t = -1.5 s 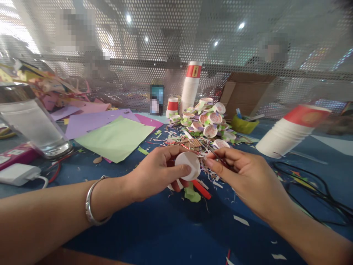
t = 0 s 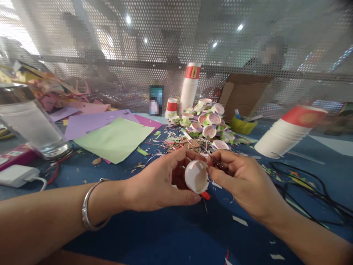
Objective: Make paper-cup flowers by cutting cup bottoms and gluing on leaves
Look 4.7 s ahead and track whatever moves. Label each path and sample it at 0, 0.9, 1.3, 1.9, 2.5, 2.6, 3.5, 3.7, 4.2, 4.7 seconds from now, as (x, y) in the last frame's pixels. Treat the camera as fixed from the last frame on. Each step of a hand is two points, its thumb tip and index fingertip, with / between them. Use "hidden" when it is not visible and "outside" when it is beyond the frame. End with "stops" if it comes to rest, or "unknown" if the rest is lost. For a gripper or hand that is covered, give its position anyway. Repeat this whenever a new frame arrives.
white paper cup bottom: (196, 177) (183, 148) (173, 165) stops
dark red-handled snips: hidden (205, 175) (210, 177) (210, 177) (211, 176) (212, 177) (213, 178) (213, 178) (213, 176) (223, 141)
paper-cup flower with green leaves: (174, 119) (174, 119) hidden hidden (157, 104) (158, 101) (155, 105) (154, 98) (162, 101) (194, 121)
left hand: (205, 203)/(205, 166) (192, 164)/(185, 141) (173, 130)/(175, 127) (176, 119)/(174, 118) (158, 117)/(156, 116) (156, 113)/(154, 113) (155, 120)/(147, 122) (157, 112)/(152, 111) (165, 106)/(155, 109) (191, 130)/(181, 134)
right hand: (204, 172)/(206, 171) (199, 178)/(204, 181) (204, 180)/(211, 184) (204, 180)/(212, 185) (205, 181)/(211, 182) (205, 181)/(212, 183) (206, 182)/(213, 185) (205, 182)/(214, 185) (205, 179)/(211, 181) (210, 141)/(210, 150)

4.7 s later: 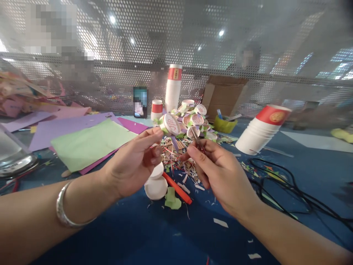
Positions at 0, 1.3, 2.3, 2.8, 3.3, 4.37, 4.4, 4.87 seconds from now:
white paper cup bottom: (157, 171) (157, 171) (157, 171) (157, 171) (157, 171) (153, 171) (153, 171) (151, 186)
dark red-handled snips: (199, 144) (195, 145) (193, 144) (197, 146) (193, 148) (190, 162) (190, 164) (191, 177)
paper-cup flower with green leaves: (171, 124) (171, 141) (166, 135) (172, 139) (159, 140) (160, 127) stops
left hand: (167, 133)/(157, 138) (178, 143)/(166, 153) (166, 136)/(164, 140) (174, 143)/(167, 146) (167, 142)/(161, 144) (156, 167)/(158, 168) (156, 168)/(159, 168) (156, 173)/(157, 177)
right hand: (186, 145)/(188, 153) (178, 149)/(185, 156) (178, 148)/(179, 147) (180, 149)/(184, 150) (180, 150)/(181, 158) (178, 164)/(181, 169) (178, 166)/(181, 171) (182, 180)/(184, 177)

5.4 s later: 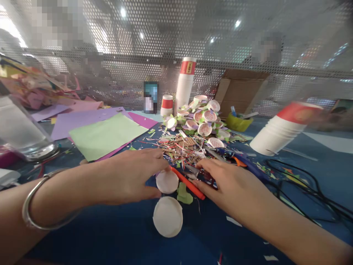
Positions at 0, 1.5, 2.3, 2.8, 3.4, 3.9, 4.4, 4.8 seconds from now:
white paper cup bottom: (168, 216) (166, 217) (138, 186) stops
white paper cup bottom: (167, 180) (190, 159) (165, 193) stops
dark red-handled snips: (203, 176) (213, 196) stops
brown corrugated cardboard piece: hidden hidden hidden (194, 147) (194, 143) (197, 146) (186, 129) (197, 146)
left hand: (161, 193)/(168, 174) (165, 202)/(164, 199) (153, 150)/(157, 151) (171, 146)/(171, 146) (187, 138)/(190, 131) (183, 133)/(187, 128) (184, 135)/(183, 136) (193, 148)/(188, 148)
right hand: (197, 179)/(197, 173) (196, 159)/(198, 165) (197, 159)/(197, 166) (214, 145)/(214, 153) (219, 140)/(220, 147) (207, 146)/(208, 149) (211, 141)/(211, 148) (205, 146)/(208, 148)

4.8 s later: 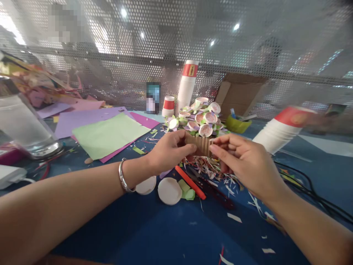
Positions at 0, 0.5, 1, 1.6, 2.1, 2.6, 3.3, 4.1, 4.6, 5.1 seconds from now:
brown corrugated cardboard piece: (201, 146) (205, 154) (204, 168) (206, 167) (210, 164) (215, 161) (220, 150) (211, 153) (212, 153) (192, 132)
left hand: (196, 148)/(192, 148) (210, 154)/(197, 157) (217, 156)/(202, 164) (212, 152)/(203, 159) (212, 148)/(203, 161) (228, 153)/(206, 160) (212, 151)/(204, 152) (188, 145)/(187, 145) (213, 163)/(212, 152) (192, 133)/(188, 137)
right hand: (208, 146)/(210, 148) (202, 158)/(211, 166) (199, 166)/(207, 174) (200, 159)/(212, 172) (203, 159)/(211, 169) (206, 158)/(217, 171) (209, 153)/(212, 162) (210, 145)/(213, 159) (207, 146)/(214, 163) (203, 173)/(212, 180)

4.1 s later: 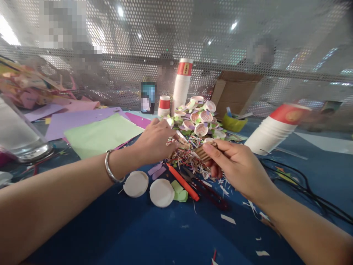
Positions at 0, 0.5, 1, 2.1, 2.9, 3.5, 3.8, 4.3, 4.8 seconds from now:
dark red-handled snips: (209, 194) (209, 194) (209, 194) (215, 154) (210, 149) (213, 152) stops
brown corrugated cardboard piece: (203, 153) (203, 153) (183, 132) (201, 143) (197, 139) (199, 144) (199, 144) (201, 146) (201, 148)
left hand: (181, 145)/(180, 145) (205, 164)/(203, 152) (184, 133)/(180, 137) (207, 145)/(196, 151) (202, 141)/(197, 144) (202, 147)/(198, 149) (204, 146)/(201, 149) (203, 145)/(198, 151) (208, 147)/(198, 153)
right hand: (202, 145)/(205, 159) (198, 146)/(206, 164) (195, 173)/(205, 181) (207, 145)/(208, 151) (212, 140)/(215, 159) (213, 143)/(218, 162) (211, 143)/(220, 162) (212, 144)/(219, 162) (212, 145)/(222, 164)

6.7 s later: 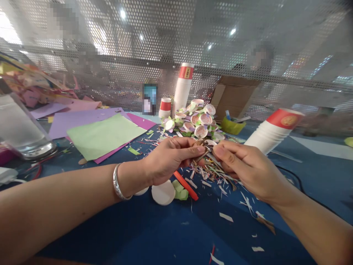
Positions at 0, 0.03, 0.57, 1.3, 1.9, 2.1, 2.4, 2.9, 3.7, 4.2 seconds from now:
dark red-handled snips: (215, 157) (214, 157) (214, 156) (215, 156) (212, 155) (212, 156) (211, 156) (214, 148) (217, 147) (214, 149)
left hand: (207, 147)/(201, 155) (207, 147)/(201, 155) (207, 148)/(203, 158) (209, 147)/(204, 154) (207, 147)/(201, 151) (208, 146)/(201, 150) (212, 150)/(202, 156) (217, 154)/(204, 158) (205, 147)/(192, 148) (206, 151)/(195, 152)
right hand: (213, 148)/(229, 166) (214, 148)/(229, 166) (212, 148)/(224, 166) (215, 149)/(231, 166) (211, 148)/(228, 166) (210, 148)/(229, 167) (209, 149)/(224, 167) (216, 140)/(217, 157) (221, 140)/(216, 160) (215, 143)/(222, 166)

